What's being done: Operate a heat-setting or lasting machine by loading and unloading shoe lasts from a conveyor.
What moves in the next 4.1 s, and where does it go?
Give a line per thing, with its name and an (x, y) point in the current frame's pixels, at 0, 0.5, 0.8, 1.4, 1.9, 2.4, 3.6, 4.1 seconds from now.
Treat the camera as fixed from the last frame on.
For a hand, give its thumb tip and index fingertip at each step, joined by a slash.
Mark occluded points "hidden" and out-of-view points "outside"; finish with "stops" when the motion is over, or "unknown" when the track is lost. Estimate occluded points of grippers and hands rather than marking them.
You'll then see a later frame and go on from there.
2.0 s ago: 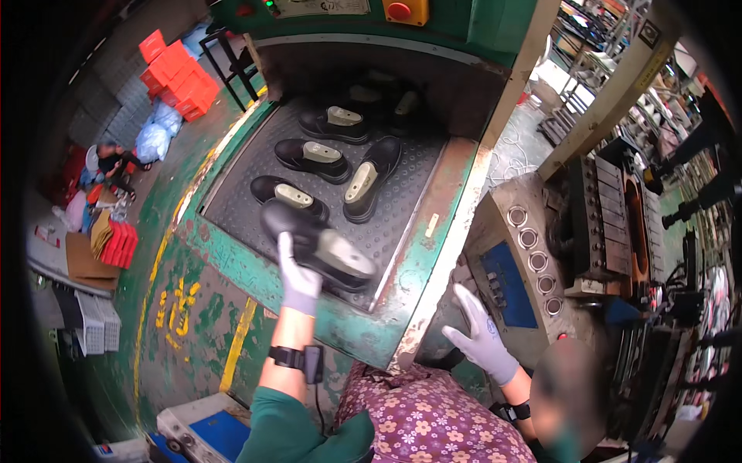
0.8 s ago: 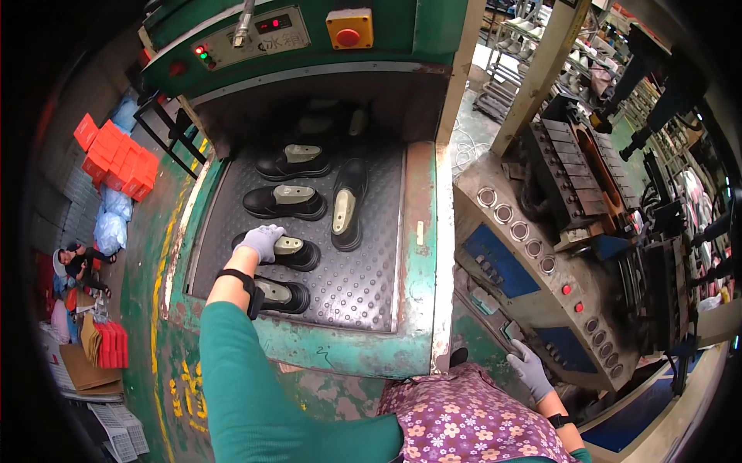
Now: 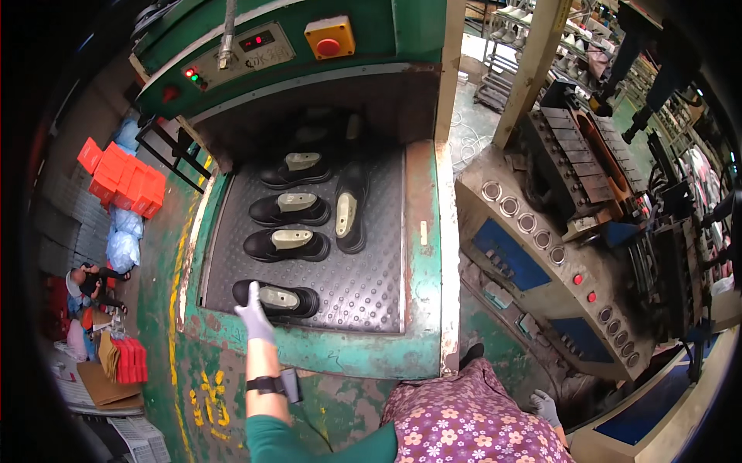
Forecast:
black shoe on a pale last: (276, 299) (275, 290) (274, 286) (286, 260) stops
left hand: (253, 285)/(239, 298) (285, 276)/(260, 299) (279, 264)/(255, 295) (441, 325)/(447, 301) (449, 331)/(445, 324) (517, 431)/(516, 428) outside outside
right hand: (532, 397)/(533, 391) (532, 379)/(534, 372) (528, 382)/(530, 374) (500, 439)/(502, 434) outside outside outside outside

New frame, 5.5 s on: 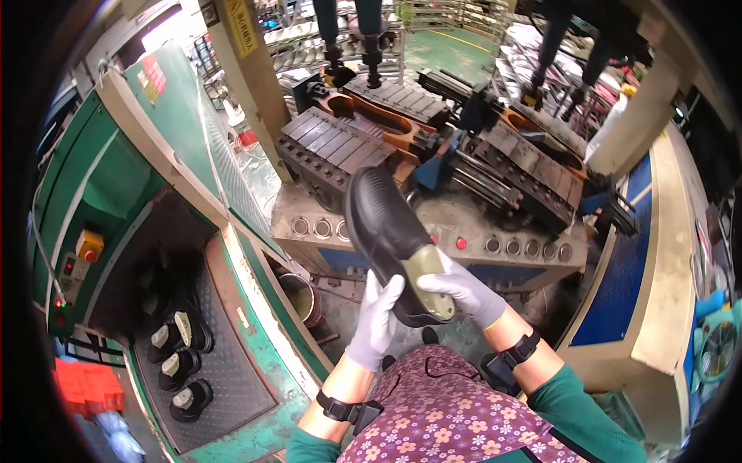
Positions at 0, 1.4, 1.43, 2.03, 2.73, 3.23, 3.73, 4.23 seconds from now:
black shoe on a pale last: (394, 243) (377, 105) (376, 107) (363, 116) stops
left hand: (395, 276)/(391, 252) (373, 400)/(379, 400) (373, 399)/(379, 399) (371, 392)/(376, 392) (376, 404)/(380, 403) (373, 399)/(376, 398) (367, 394)/(369, 394) (369, 396)/(370, 395)
right hand: (423, 282)/(411, 243) (372, 107)/(371, 106) (370, 108)/(369, 107) (362, 130)/(366, 123) (379, 115)/(381, 117) (441, 135)/(441, 132) (435, 130)/(436, 133) (420, 129)/(424, 128)

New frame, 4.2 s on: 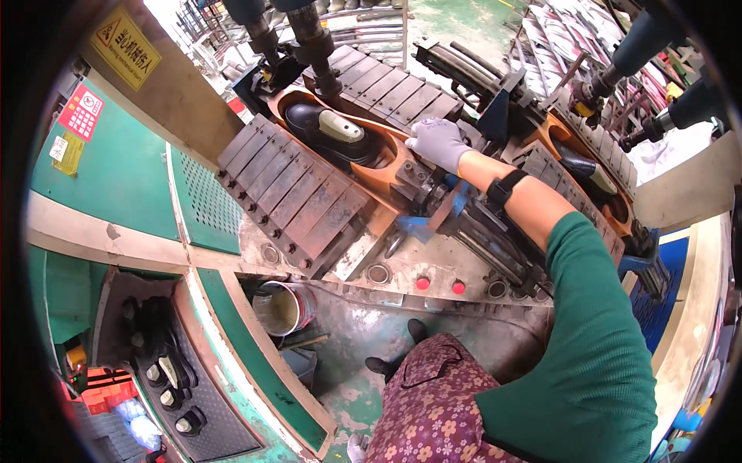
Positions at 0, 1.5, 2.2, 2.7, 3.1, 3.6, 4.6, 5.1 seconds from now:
black shoe on a pale last: (589, 169) (589, 169) (589, 169) (589, 169) (589, 169) (589, 169) (573, 157) (551, 255)
left hand: (350, 425)/(352, 420) (326, 426)/(318, 420) (269, 420)/(252, 417) (266, 421)/(251, 418) (261, 414)/(243, 418) (288, 397)/(271, 397) (389, 435)/(379, 428) (534, 424)/(471, 336)
right hand: (409, 143)/(416, 139) (381, 201)/(392, 190) (496, 404)/(508, 406) (477, 411)/(486, 420) (483, 402)/(490, 406) (611, 227)/(622, 211) (596, 187)/(597, 161) (590, 345)/(592, 276)

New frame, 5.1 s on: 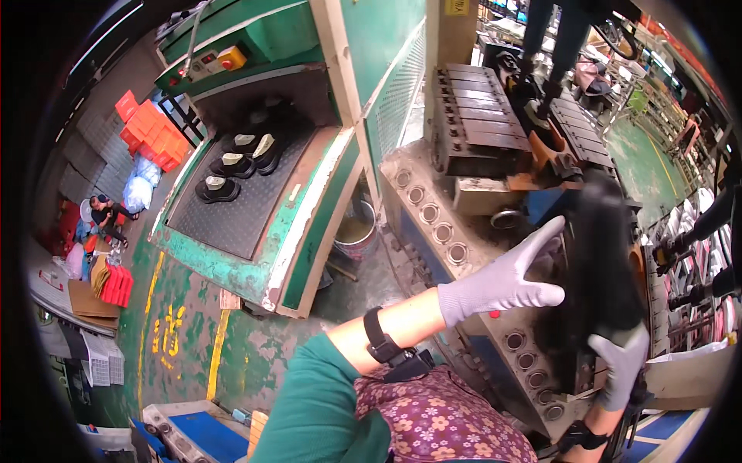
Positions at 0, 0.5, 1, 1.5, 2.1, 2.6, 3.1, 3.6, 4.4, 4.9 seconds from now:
black shoe on a pale last: (603, 266) (238, 220) (205, 207) (211, 205) stops
black shoe on a pale last: hidden hidden hidden hidden hidden hidden hidden hidden outside (433, 451)
left hand: (562, 301)/(558, 221) (224, 213)/(242, 206) (192, 206)/(205, 204) (198, 205)/(198, 206) (369, 317)/(382, 319) outside outside outside outside (444, 437)/(478, 438)
right hand: (596, 342)/(618, 300) (306, 288)/(314, 253) (371, 368)/(393, 354) (372, 384)/(391, 382) (305, 441)/(304, 440) (277, 456)/(266, 462) (278, 452)/(267, 457) (288, 454)/(278, 457) outside outside

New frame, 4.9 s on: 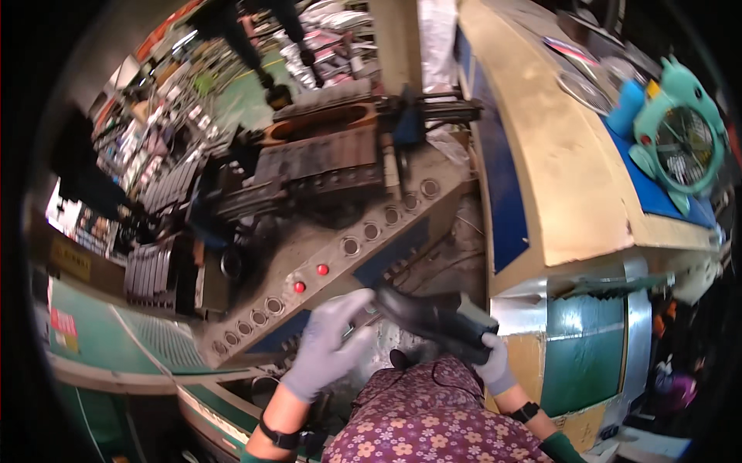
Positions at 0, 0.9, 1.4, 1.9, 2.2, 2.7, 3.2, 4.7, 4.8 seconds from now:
black shoe on a pale last: (436, 323) (314, 115) (309, 120) (311, 134) (311, 128) (311, 128) (311, 128) hidden hidden
left hand: (367, 333)/(366, 297) (332, 383)/(329, 378) (362, 400)/(363, 397) (353, 390)/(354, 387) (368, 389)/(367, 385) (367, 395)/(368, 389) (368, 386)/(368, 384) outside outside
right hand: (482, 341)/(465, 327) (329, 110)/(335, 105) (323, 116)/(320, 110) (337, 136)/(330, 122) (339, 121)/(335, 107) (384, 147)/(382, 139) (384, 140)/(383, 139) (441, 316)/(448, 320) (428, 313)/(435, 318)

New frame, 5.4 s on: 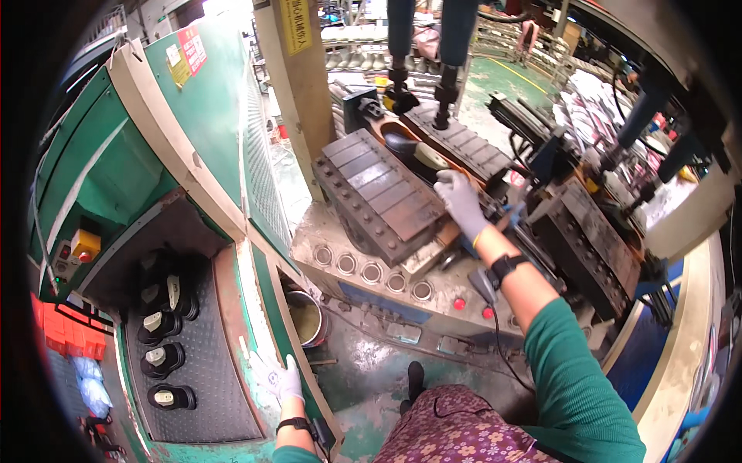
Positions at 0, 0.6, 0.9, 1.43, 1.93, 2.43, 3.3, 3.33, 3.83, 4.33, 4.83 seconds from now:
black shoe on a pale last: (420, 155) (410, 158) (425, 158) (422, 144) (276, 306) (214, 371) (191, 357) (198, 357) hidden hidden hidden
left hand: (291, 358)/(259, 350) (293, 363)/(261, 351) (291, 366)/(261, 354) (301, 353)/(289, 358) (257, 342)/(267, 317) (191, 350)/(205, 347) (211, 368)/(195, 350) (212, 366)/(196, 348) outside outside (608, 440)/(614, 429)
right hand: (438, 189)/(442, 179) (415, 176)/(419, 165) (423, 172)/(428, 166) (444, 166)/(449, 150) (309, 338)/(313, 286) (320, 448)/(322, 419) outside outside outside outside outside

